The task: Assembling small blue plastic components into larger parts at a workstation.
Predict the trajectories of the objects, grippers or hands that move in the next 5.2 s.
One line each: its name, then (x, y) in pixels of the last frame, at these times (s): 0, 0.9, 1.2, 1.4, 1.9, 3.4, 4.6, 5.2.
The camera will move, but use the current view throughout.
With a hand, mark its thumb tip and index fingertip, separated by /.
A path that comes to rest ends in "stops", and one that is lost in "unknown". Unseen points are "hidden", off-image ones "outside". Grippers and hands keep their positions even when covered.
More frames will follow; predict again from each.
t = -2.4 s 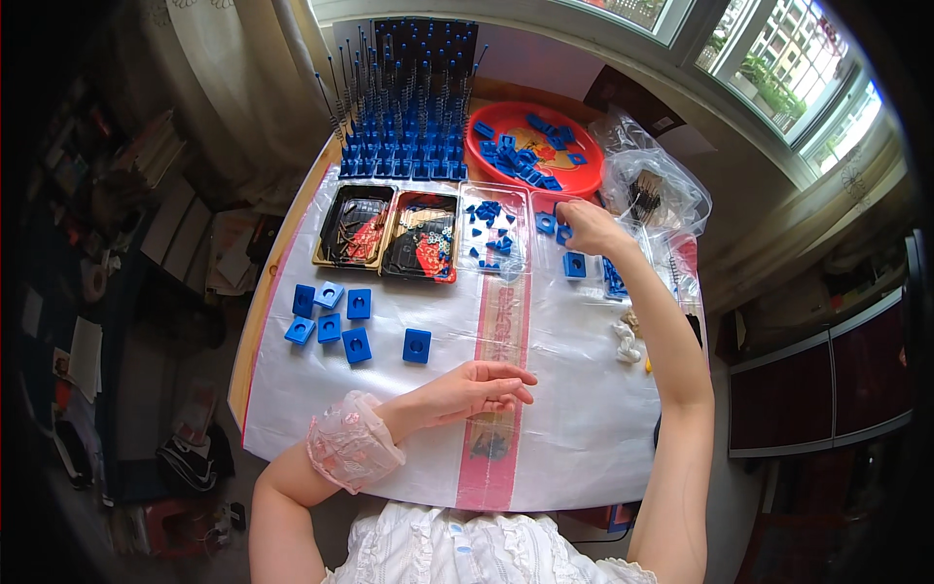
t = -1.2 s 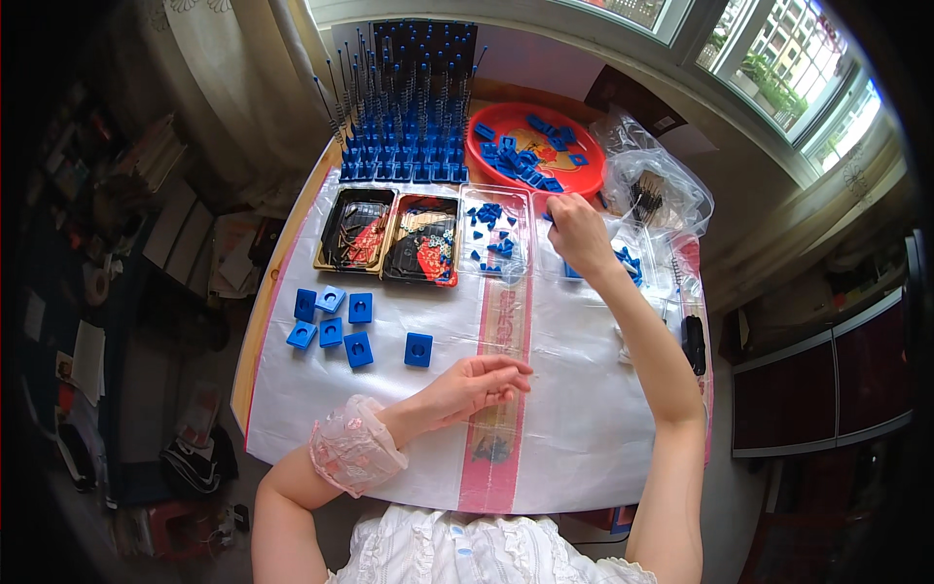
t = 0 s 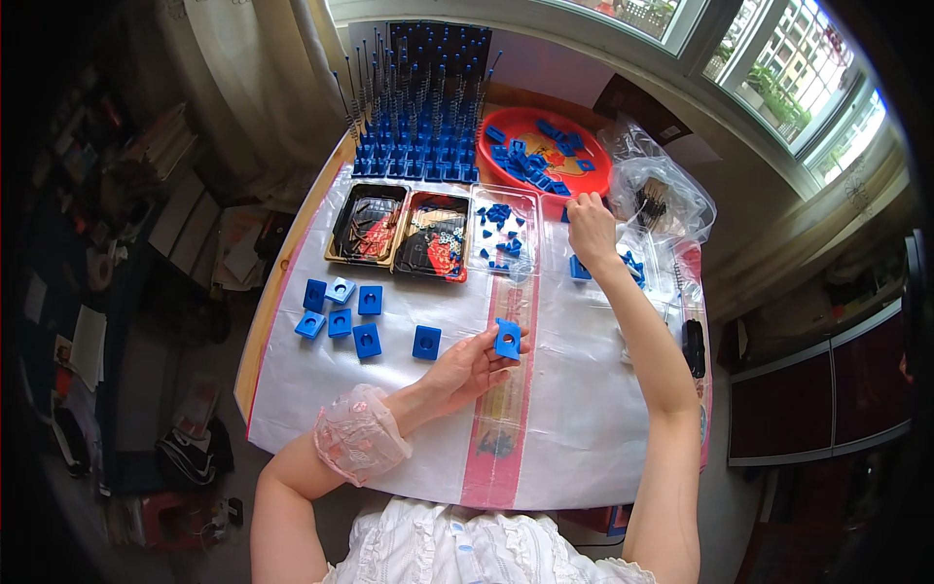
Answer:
blue square plate with hole: hidden hidden hidden hidden (550, 231) (528, 347) (521, 354) (518, 353)
left hand: (495, 325)/(523, 330) (498, 328)/(527, 334) (497, 327)/(525, 335) (500, 328)/(528, 335) (501, 331)/(526, 335) (509, 353)/(520, 341) (506, 348)/(515, 345) (510, 358)/(518, 344)
right hand: (579, 218)/(575, 211) (563, 217)/(563, 217) (559, 221)/(561, 219) (561, 219)/(564, 219) (558, 238)/(557, 232) (545, 369)/(546, 360) (568, 353)/(566, 345) (533, 353)/(534, 353)

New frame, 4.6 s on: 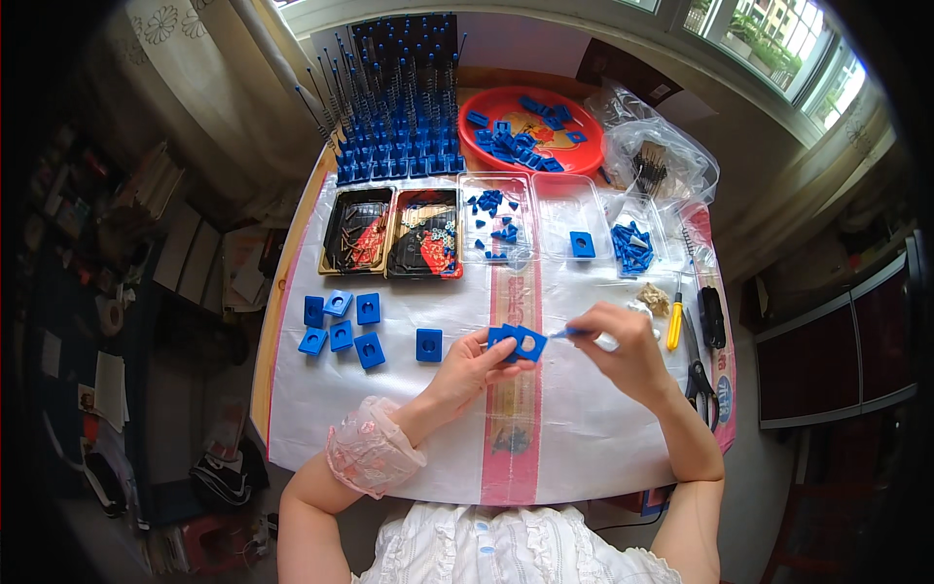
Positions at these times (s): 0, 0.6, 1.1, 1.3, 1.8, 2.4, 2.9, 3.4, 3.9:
blue square plate with hole: (502, 340) (503, 345) (513, 348) (519, 353) (550, 344) (540, 361) (540, 363) (531, 368) (526, 365)
blue square plate with hole: (530, 345) (526, 345) (532, 351) (536, 354) (524, 363) (537, 364) (537, 366) (531, 368) (526, 365)
left hand: (512, 340)/(523, 336) (518, 351)/(525, 334) (518, 348)/(536, 340) (523, 354)/(542, 346) (530, 363)/(535, 360) (521, 358)/(531, 361) (524, 356)/(533, 364) (526, 359)/(533, 366) (522, 356)/(525, 362)
right hand: (577, 341)/(573, 332) (541, 343)/(542, 343) (553, 348)/(555, 345) (551, 351)/(551, 344) (568, 344)/(563, 338) (555, 361)/(562, 361) (553, 364)/(556, 360) (544, 365)/(545, 350) (540, 373)/(538, 345)

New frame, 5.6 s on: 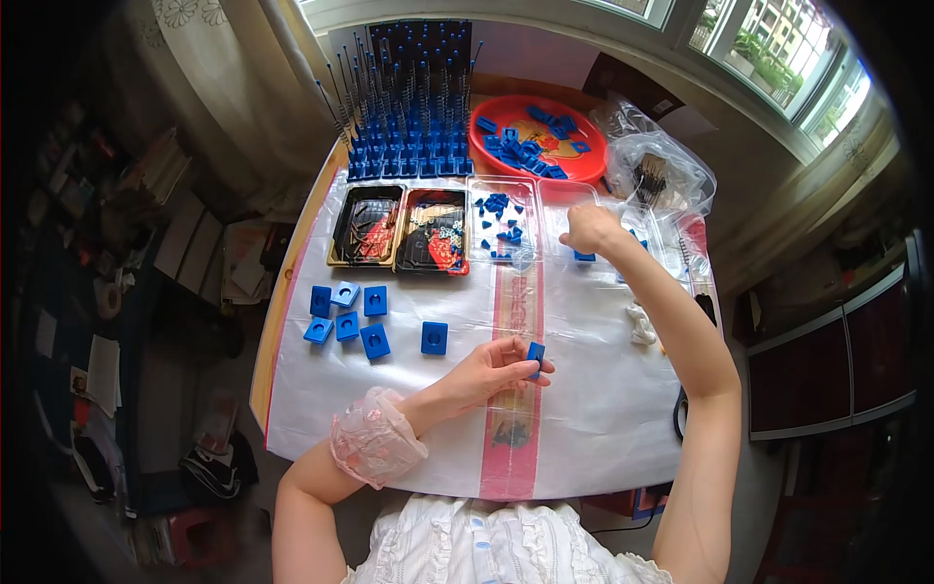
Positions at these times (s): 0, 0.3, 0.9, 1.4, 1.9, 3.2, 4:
blue square block with hole: (584, 254) (586, 256) hidden hidden (550, 210) stops
right hand: (570, 239)/(578, 230) (579, 243)/(576, 234) (577, 243)/(573, 224) (556, 227)/(557, 194) (549, 224)/(558, 186) (552, 216)/(558, 194) (556, 216)/(560, 197)

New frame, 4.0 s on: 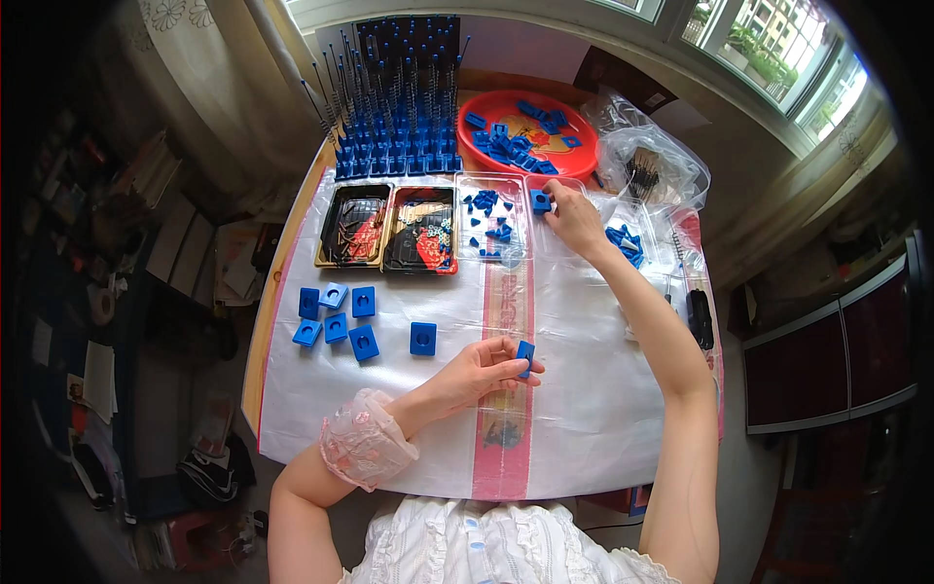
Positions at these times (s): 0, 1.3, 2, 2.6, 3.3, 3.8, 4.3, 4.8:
blue square plate with hole: (524, 359) (512, 338) (522, 307) (557, 204) stops
blue square plate with hole: (524, 359) (512, 340) (527, 308) (559, 203) (557, 203) hidden hidden hidden
left hand: (525, 363)/(528, 360) (508, 337)/(523, 332) (505, 334)/(521, 331) (517, 353)/(528, 351) stops
right hand: (548, 212)/(551, 192) (519, 358)/(518, 320) (530, 324)/(530, 287) (569, 219)/(562, 200) (561, 220)/(555, 192) (570, 210)/(568, 200) (571, 206)/(572, 198) (510, 260)/(518, 251)

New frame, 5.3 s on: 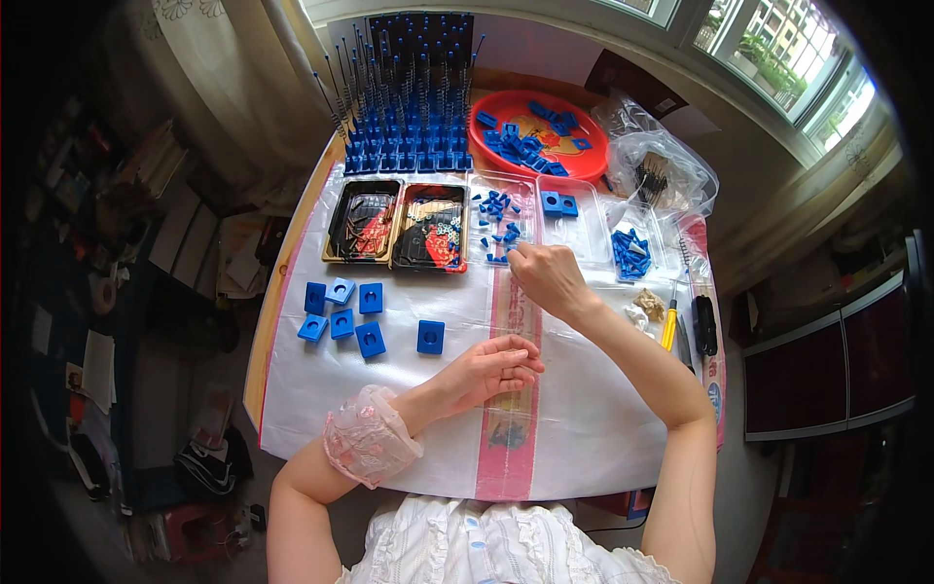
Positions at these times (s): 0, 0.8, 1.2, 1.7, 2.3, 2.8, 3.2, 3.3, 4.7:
clear plastic tray of small blue cones: (502, 222) (501, 213) (504, 225) (534, 307) (524, 311) (522, 320) (522, 325) (522, 326) (527, 332)
left hand: (521, 351)/(535, 352) (523, 352)/(535, 352) (521, 351)/(535, 352) (507, 333)/(513, 314) (504, 332)/(505, 310) (516, 350)/(512, 316) (521, 361)/(517, 318) (520, 362)/(517, 320) (512, 345)/(514, 318)
right hand: (517, 265)/(524, 266) (522, 252)/(527, 253) (533, 274)/(537, 274) (578, 357)/(582, 357) (569, 325)/(562, 308) (538, 334)/(530, 312) (525, 338)/(522, 324) (529, 337)/(524, 320) (535, 369)/(523, 351)

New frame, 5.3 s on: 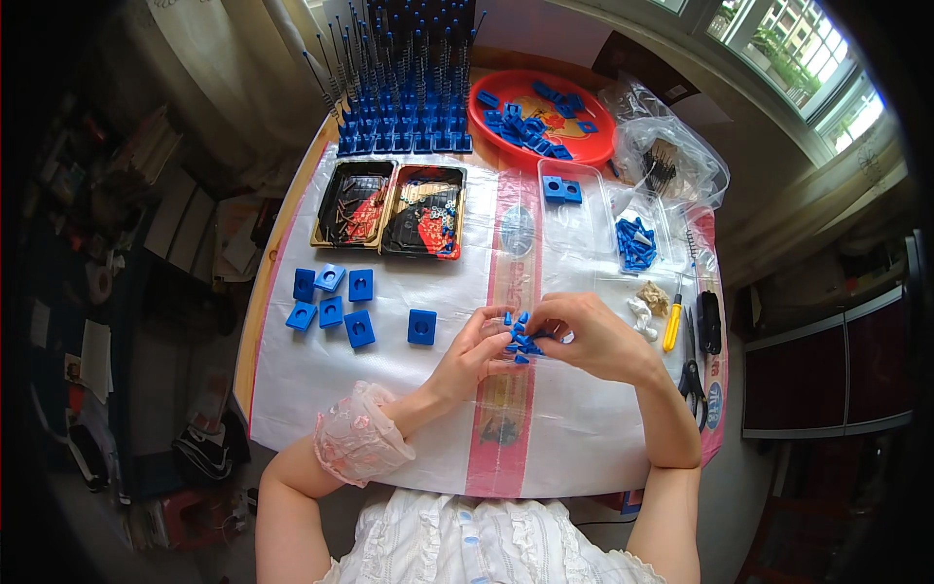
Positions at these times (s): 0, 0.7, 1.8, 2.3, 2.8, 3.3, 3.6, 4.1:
clear plastic tray of small blue cones: (522, 327) (497, 291) (511, 305) (518, 314) (519, 317) (517, 318) (518, 318) (525, 310)
left hand: (505, 330)/(513, 310) (473, 313)/(468, 284) (487, 320)/(485, 292) (499, 330)/(499, 302) (502, 330)/(501, 302) (495, 323)/(500, 304) (495, 322)/(501, 304) (491, 317)/(495, 300)
right hand: (544, 342)/(535, 332) (582, 297)/(579, 291) (573, 301)/(566, 284) (553, 315)/(550, 310) (539, 334)/(538, 321) (515, 364)/(513, 348) (523, 361)/(523, 347) (622, 289)/(617, 282)

